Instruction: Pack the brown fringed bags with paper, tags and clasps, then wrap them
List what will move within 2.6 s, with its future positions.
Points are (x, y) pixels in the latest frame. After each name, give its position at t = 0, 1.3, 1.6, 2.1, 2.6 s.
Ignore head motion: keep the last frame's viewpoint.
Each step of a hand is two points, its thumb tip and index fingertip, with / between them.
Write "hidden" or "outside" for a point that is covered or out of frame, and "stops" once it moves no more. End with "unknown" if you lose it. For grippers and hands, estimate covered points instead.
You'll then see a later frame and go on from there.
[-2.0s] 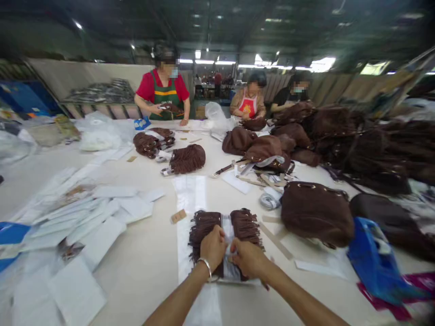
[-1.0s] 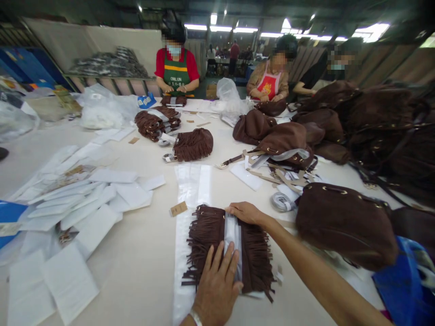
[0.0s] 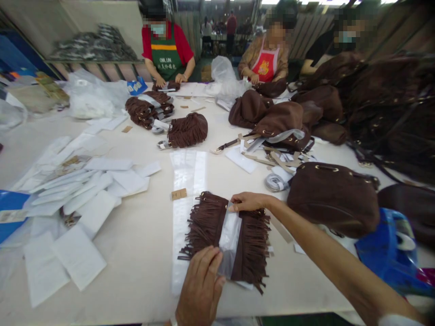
brown fringed bag with plastic band: (228, 238) (227, 259) (231, 263) (231, 267) (231, 273)
left hand: (218, 280)/(224, 258) (210, 271)/(210, 253) (213, 271)/(213, 255) (212, 280)/(213, 257) (208, 286)/(212, 260)
right hand: (231, 212)/(232, 210) (247, 234)/(241, 228) (248, 238)/(243, 231) (251, 240)/(247, 237) (250, 253)/(240, 239)

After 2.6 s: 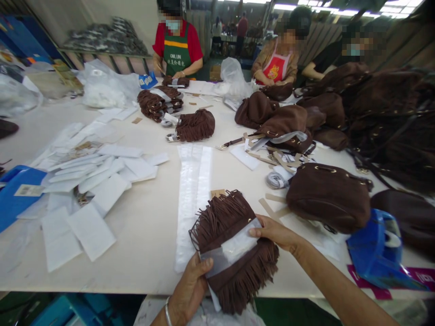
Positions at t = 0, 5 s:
brown fringed bag with plastic band: (234, 249) (131, 133)
brown fringed bag: (195, 126) (201, 86)
left hand: (214, 257)/(217, 238) (201, 203)/(202, 194)
right hand: (252, 233)/(243, 223) (211, 59)/(212, 55)

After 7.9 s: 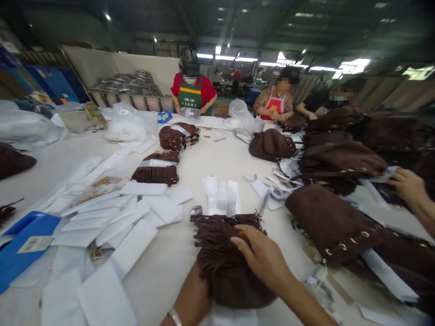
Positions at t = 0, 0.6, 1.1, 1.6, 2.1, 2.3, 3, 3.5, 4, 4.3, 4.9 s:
brown fringed bag: (230, 258) (237, 266) (243, 255) (242, 256) (242, 256) (239, 258) (239, 259) (235, 253) (238, 256) (235, 253) (238, 251)
right hand: (234, 244)/(234, 232) (272, 286)/(262, 263) (281, 281)/(274, 253) (269, 257)/(272, 253) (271, 268)/(266, 261) (270, 273)/(267, 273) (264, 284)/(260, 283) (272, 263)/(253, 254) (225, 232)/(214, 230) (202, 223)/(208, 223) (210, 213)/(214, 216)

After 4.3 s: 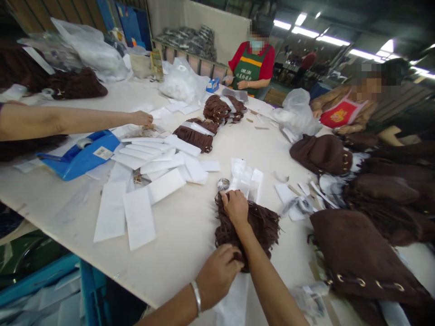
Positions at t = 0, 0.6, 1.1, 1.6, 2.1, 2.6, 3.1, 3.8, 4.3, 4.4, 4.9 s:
brown fringed bag: (247, 230) (249, 230) (256, 225) (255, 229) (266, 238) (266, 238) (265, 237) (263, 238) (262, 238) (264, 239) (260, 239)
left hand: (235, 264)/(241, 262) (219, 240)/(226, 240) (247, 244)/(256, 227) (241, 254)/(245, 235) (275, 282)/(277, 261) (266, 255)/(279, 244) (258, 252)/(265, 237) (257, 255)/(268, 244) stops
right hand: (225, 194)/(229, 196) (233, 189)/(235, 194) (234, 189)/(236, 194) (249, 239)/(251, 224) (298, 286)/(298, 275) (280, 274)/(277, 268) (279, 274)/(283, 266) (280, 279)/(282, 267) (277, 278)/(278, 278) (282, 280)/(284, 276) (274, 280)/(271, 274)

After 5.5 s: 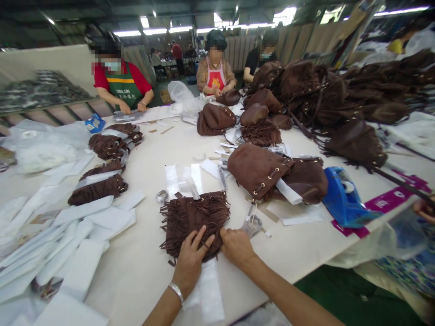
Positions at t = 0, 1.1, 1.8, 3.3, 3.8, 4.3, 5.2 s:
brown fringed bag: (196, 225) (192, 229) (194, 224) (195, 229) (192, 227) (189, 232) (189, 235)
left hand: (196, 252)/(213, 236) (201, 259)/(206, 244) (228, 237)/(229, 237) (172, 257)/(190, 241) (197, 247)/(194, 226) (195, 256)/(187, 233) (195, 256)/(181, 236)
right hand: (226, 242)/(224, 239) (207, 219)/(202, 219) (209, 193)/(214, 194) (217, 247)/(202, 242) (209, 243)/(194, 227) (208, 246)/(197, 232) (219, 210)/(218, 202)

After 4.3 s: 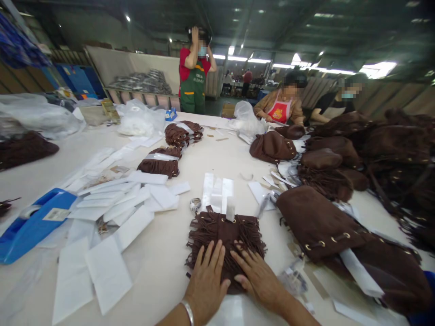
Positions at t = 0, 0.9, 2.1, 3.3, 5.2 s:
left hand: (224, 279)/(226, 250) (225, 279)/(220, 250) (226, 222)/(229, 209) (214, 214)/(215, 204) unknown
right hand: (240, 277)/(234, 255) (272, 249)/(269, 238) (233, 243)/(230, 231) (231, 245)/(228, 233) (83, 140)/(89, 146)

